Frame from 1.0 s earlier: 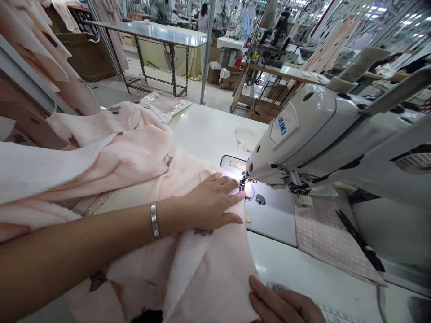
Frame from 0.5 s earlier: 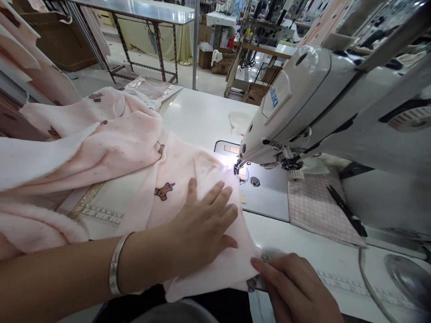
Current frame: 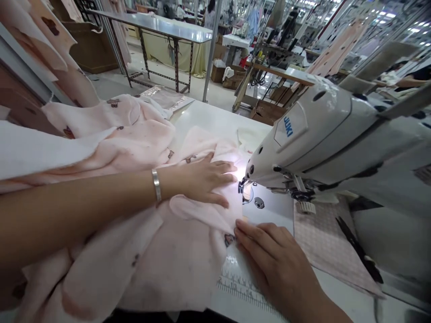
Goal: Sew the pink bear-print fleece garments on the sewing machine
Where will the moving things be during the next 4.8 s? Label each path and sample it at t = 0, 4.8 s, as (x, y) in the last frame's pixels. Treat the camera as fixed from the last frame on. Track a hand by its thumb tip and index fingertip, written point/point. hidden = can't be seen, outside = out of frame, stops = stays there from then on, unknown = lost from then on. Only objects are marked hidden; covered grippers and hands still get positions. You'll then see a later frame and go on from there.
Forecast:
pink bear-print fleece garment: (168, 220) (177, 240)
left hand: (229, 205)/(237, 183) (237, 199)/(230, 198)

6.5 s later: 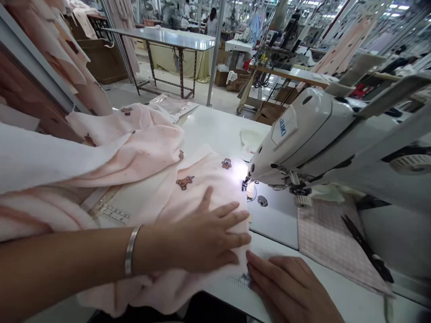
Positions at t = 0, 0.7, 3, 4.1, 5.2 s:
pink bear-print fleece garment: (182, 202) (179, 207) outside (144, 223) (160, 238)
left hand: (239, 259)/(252, 239) (267, 255)/(260, 216) unknown
right hand: (262, 281)/(247, 270) (258, 226)/(255, 232) (320, 274)/(327, 273) (236, 280)/(259, 232) unknown

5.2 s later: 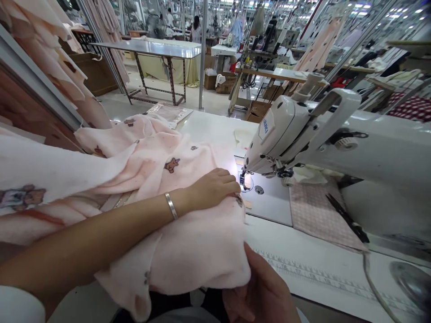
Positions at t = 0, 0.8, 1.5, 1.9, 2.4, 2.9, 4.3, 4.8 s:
pink bear-print fleece garment: (175, 229) (179, 227) (177, 222) (182, 213) (183, 213) (182, 212) (179, 217) (184, 207)
left hand: (237, 192)/(236, 194) (238, 189)/(234, 191) (241, 195)/(243, 186) (238, 190)/(244, 187) (237, 184)/(241, 183) (236, 196)/(242, 190) (229, 185)/(235, 188) (239, 182)/(241, 179)

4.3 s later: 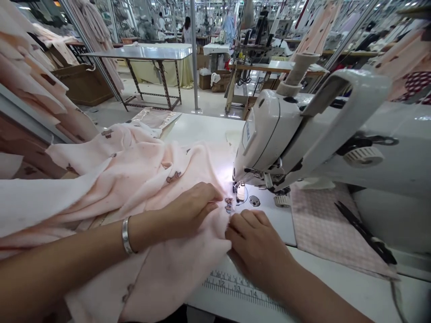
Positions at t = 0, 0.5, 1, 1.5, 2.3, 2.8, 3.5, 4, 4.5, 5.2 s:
pink bear-print fleece garment: (155, 247) (162, 232) (167, 231) (165, 230) (161, 233) (152, 240) (150, 207) (151, 199) (153, 194) (155, 239)
left hand: (216, 201)/(223, 203) (228, 195)/(231, 192) (233, 195)/(231, 196) (228, 195)/(228, 194) (226, 191)/(224, 191) (225, 204)/(221, 206) (225, 216)/(233, 209) (231, 217)/(236, 201) (229, 216)/(235, 201) (227, 212)/(234, 203)
right hand: (230, 234)/(231, 236) (237, 225)/(236, 224) (225, 242)/(235, 246) (241, 237)/(239, 248) (236, 225)/(237, 236) (229, 248)/(226, 258) (235, 242)/(237, 250) (241, 229)/(236, 230) (239, 230)/(230, 228) (243, 235)/(235, 231)

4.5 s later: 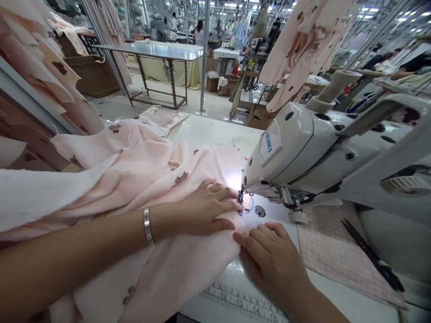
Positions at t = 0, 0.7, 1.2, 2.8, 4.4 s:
pink bear-print fleece garment: (158, 196) (158, 243) (158, 236) (172, 226) hidden
left hand: (236, 227)/(242, 210) (234, 221)/(240, 213) (230, 210)/(236, 217) (157, 230)/(175, 215) unknown
right hand: (245, 242)/(236, 239) (249, 248)/(241, 242) (247, 237)/(238, 234) (263, 268)/(253, 240) unknown

